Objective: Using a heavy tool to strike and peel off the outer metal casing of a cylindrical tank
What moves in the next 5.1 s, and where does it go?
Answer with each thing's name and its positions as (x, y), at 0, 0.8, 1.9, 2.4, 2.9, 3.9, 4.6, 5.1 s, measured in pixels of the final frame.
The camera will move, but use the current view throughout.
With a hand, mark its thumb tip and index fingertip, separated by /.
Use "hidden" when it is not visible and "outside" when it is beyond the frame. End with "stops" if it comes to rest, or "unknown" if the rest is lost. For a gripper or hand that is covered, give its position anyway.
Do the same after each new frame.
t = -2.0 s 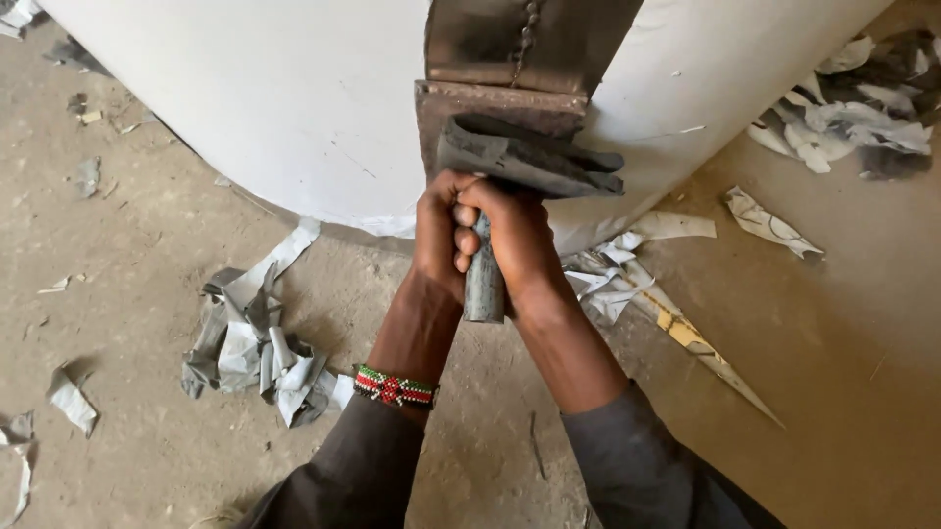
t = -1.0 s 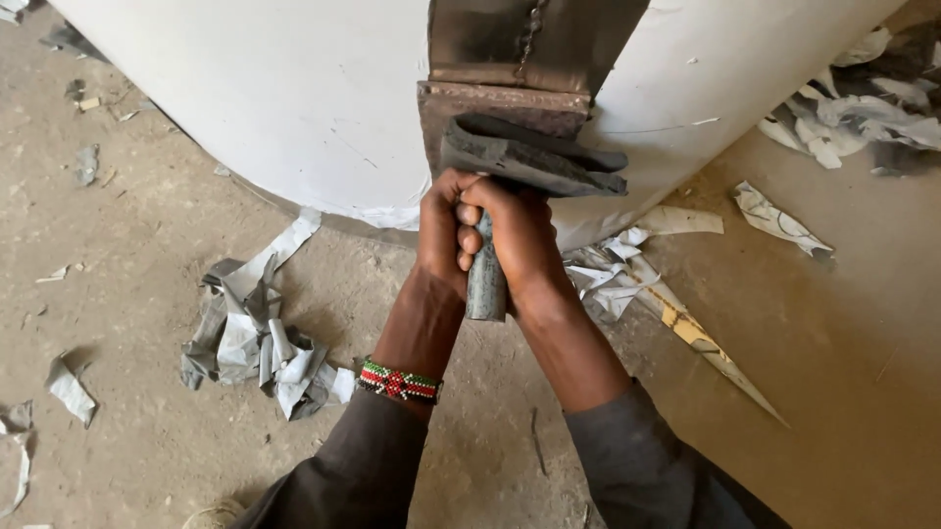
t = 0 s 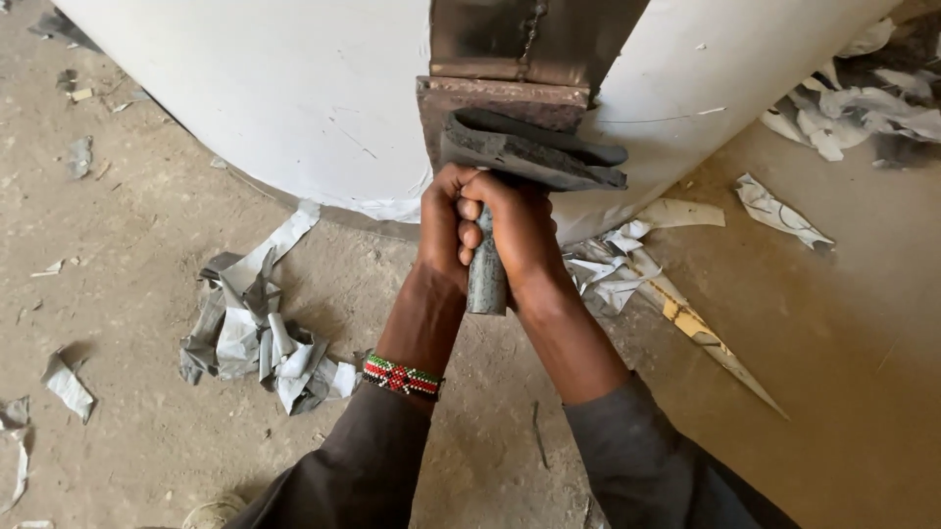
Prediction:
metal plate tool with handle and rubber guard: (504, 153) (502, 158) (495, 164) (496, 165) (492, 172) (488, 173) (489, 172) (485, 181)
left hand: (483, 166)/(480, 194) (480, 171)/(478, 201) (482, 175)/(480, 206) (483, 176)/(481, 207) (483, 179)/(481, 209) (481, 183)/(477, 215) stops
right hand: (454, 192)/(451, 209) (452, 197)/(448, 213) (446, 205)/(442, 209) (449, 201)/(447, 218) (446, 206)/(443, 220) (444, 208)/(444, 228) (446, 214)/(447, 235) (442, 213)/(443, 236)

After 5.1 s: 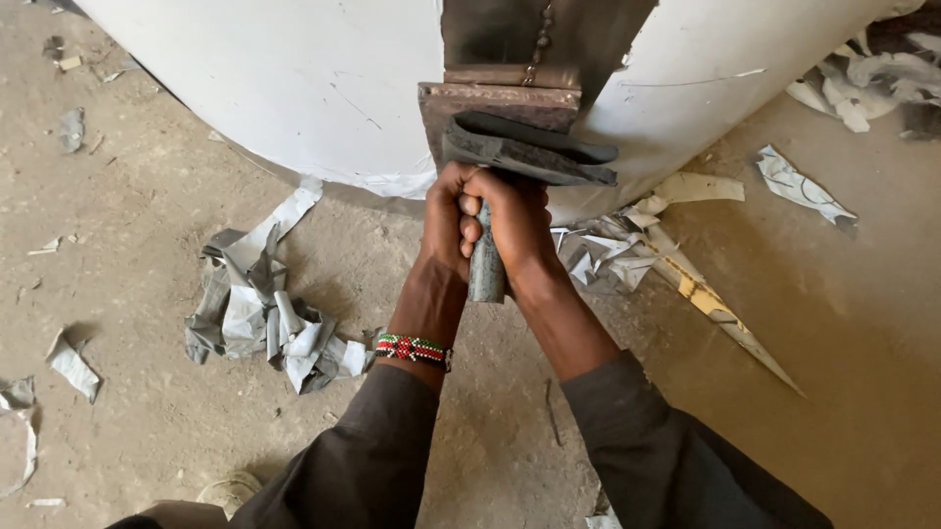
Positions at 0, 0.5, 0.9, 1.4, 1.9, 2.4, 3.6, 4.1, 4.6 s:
right hand: (454, 186)/(456, 210) (460, 196)/(464, 218) (464, 187)/(464, 210) (464, 190)/(464, 211) (463, 188)/(461, 209) (462, 190)/(461, 208) (462, 188)/(462, 208) (473, 189)/(478, 199) (476, 181)/(480, 181)

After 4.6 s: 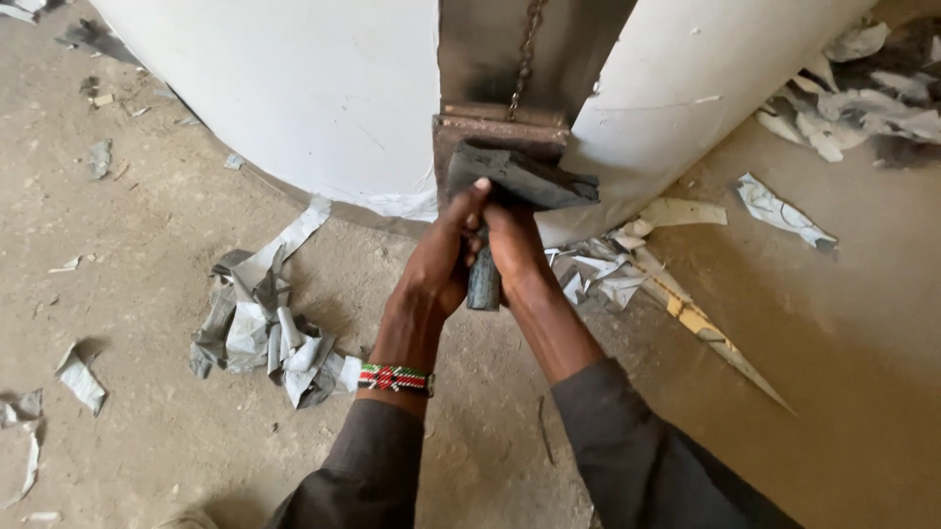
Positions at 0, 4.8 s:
metal plate tool with handle and rubber guard: (501, 175) outside
right hand: (470, 203)/(473, 203) outside

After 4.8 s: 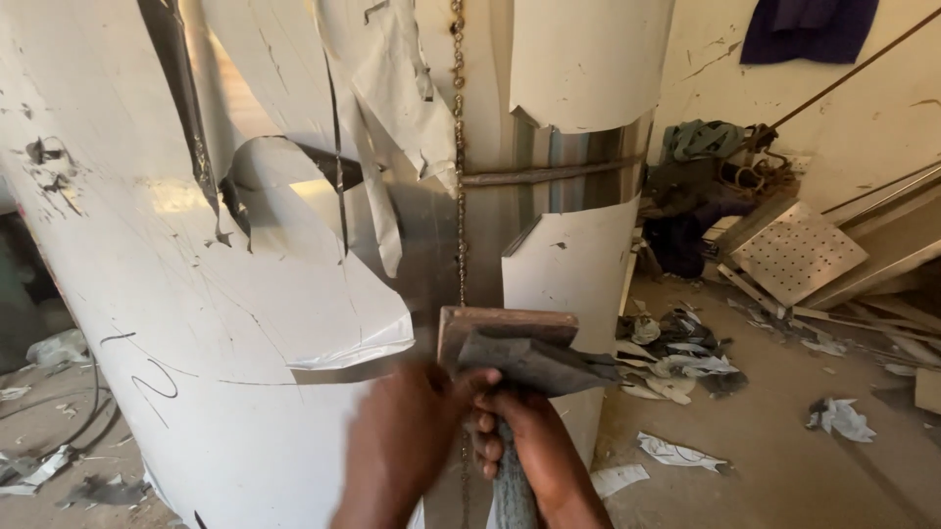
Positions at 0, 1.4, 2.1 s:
metal plate tool with handle and rubber guard: (515, 370) (551, 371) (568, 368)
torn flap of white protective film: (400, 96) (319, 124) (380, 131)
left hand: (485, 369)/(458, 414) (403, 204)/(357, 139) (461, 257)/(460, 276)
right hand: (475, 394)/(479, 410) (519, 387)/(512, 397) (539, 388)/(524, 391)

